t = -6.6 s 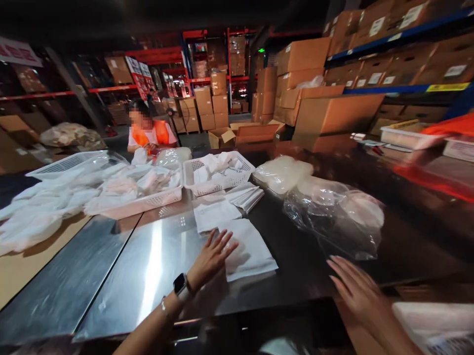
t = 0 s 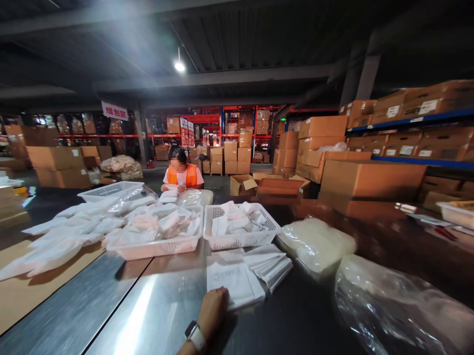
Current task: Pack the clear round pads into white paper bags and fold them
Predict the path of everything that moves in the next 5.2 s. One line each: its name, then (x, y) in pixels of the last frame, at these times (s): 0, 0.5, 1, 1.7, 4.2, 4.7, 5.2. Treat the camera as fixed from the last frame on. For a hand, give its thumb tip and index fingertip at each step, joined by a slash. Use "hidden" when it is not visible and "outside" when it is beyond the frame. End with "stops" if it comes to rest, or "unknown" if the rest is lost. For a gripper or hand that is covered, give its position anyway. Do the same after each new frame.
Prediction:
white paper bag: (234, 283) (230, 286) (230, 285) (240, 300) (258, 319) outside outside
clear round pad: hidden outside outside (318, 343) hidden hidden hidden
left hand: (221, 298)/(226, 303) (217, 300)/(226, 296) (220, 303)/(226, 306) (236, 314)/(246, 308) (244, 351)/(236, 316) outside/(221, 333) outside/(232, 351)

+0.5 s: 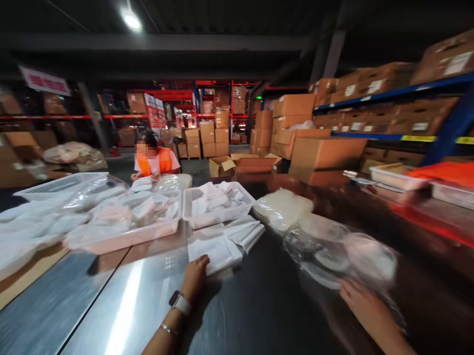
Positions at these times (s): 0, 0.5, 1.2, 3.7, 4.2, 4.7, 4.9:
white paper bag: (213, 253) (214, 253) (223, 262) (238, 273) (243, 308) (243, 308) (244, 316)
clear round pad: (326, 271) (326, 271) (281, 278) hidden hidden hidden hidden
left hand: (202, 267)/(211, 262) (206, 268)/(211, 270) (220, 274)/(229, 268) (228, 298)/(221, 275) (221, 319)/(208, 290) (204, 320)/(217, 300) (225, 322)/(241, 307)

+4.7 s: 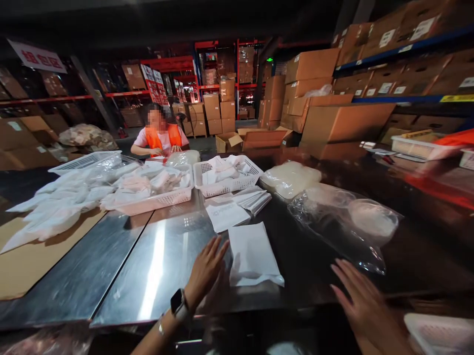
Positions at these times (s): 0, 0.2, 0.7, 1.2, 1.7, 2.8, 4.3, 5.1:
white paper bag: (253, 254) (253, 257) (251, 255) (251, 251) (253, 255) (260, 267) (254, 272) (259, 274)
left hand: (220, 260)/(230, 248) (237, 263)/(250, 253) (237, 270)/(249, 253) (234, 255)/(252, 245) (239, 249)/(252, 246) (242, 301)/(251, 294) (229, 266)/(234, 278) (234, 267)/(237, 280)
right hand: (322, 280)/(316, 262) (277, 264)/(265, 259) (278, 287)/(268, 285) (276, 283)/(265, 279) (287, 306)/(275, 305) (279, 272)/(270, 273) (274, 259)/(271, 262) (278, 258)/(273, 257)

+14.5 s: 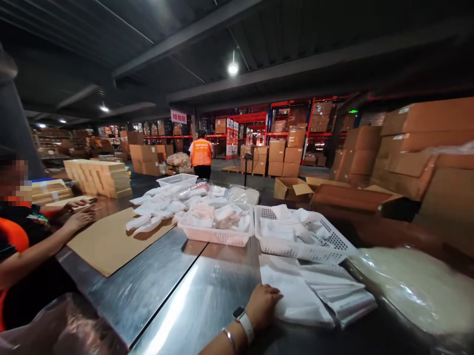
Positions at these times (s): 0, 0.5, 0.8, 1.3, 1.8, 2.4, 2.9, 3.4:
white paper bag: hidden (295, 294) (292, 302) (284, 316) (278, 299) (294, 305) (295, 306) (297, 310)
clear round pad: hidden hidden hidden outside (286, 347) (301, 337) (299, 346) (296, 344)

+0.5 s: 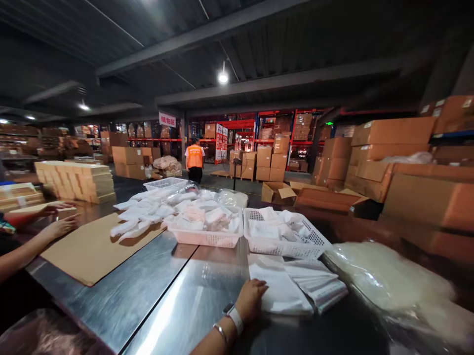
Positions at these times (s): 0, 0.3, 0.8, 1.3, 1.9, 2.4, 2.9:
white paper bag: (280, 289) (278, 296) (271, 310) (265, 295) (279, 299) (280, 300) (282, 302)
clear round pad: hidden hidden outside (273, 337) (286, 327) (284, 335) (281, 333)
left hand: (261, 300)/(270, 292) (260, 307)/(267, 312) (256, 333)/(266, 321) (255, 344)/(272, 313) (258, 298)/(260, 284) (275, 320)/(279, 306) (294, 303)/(290, 305)

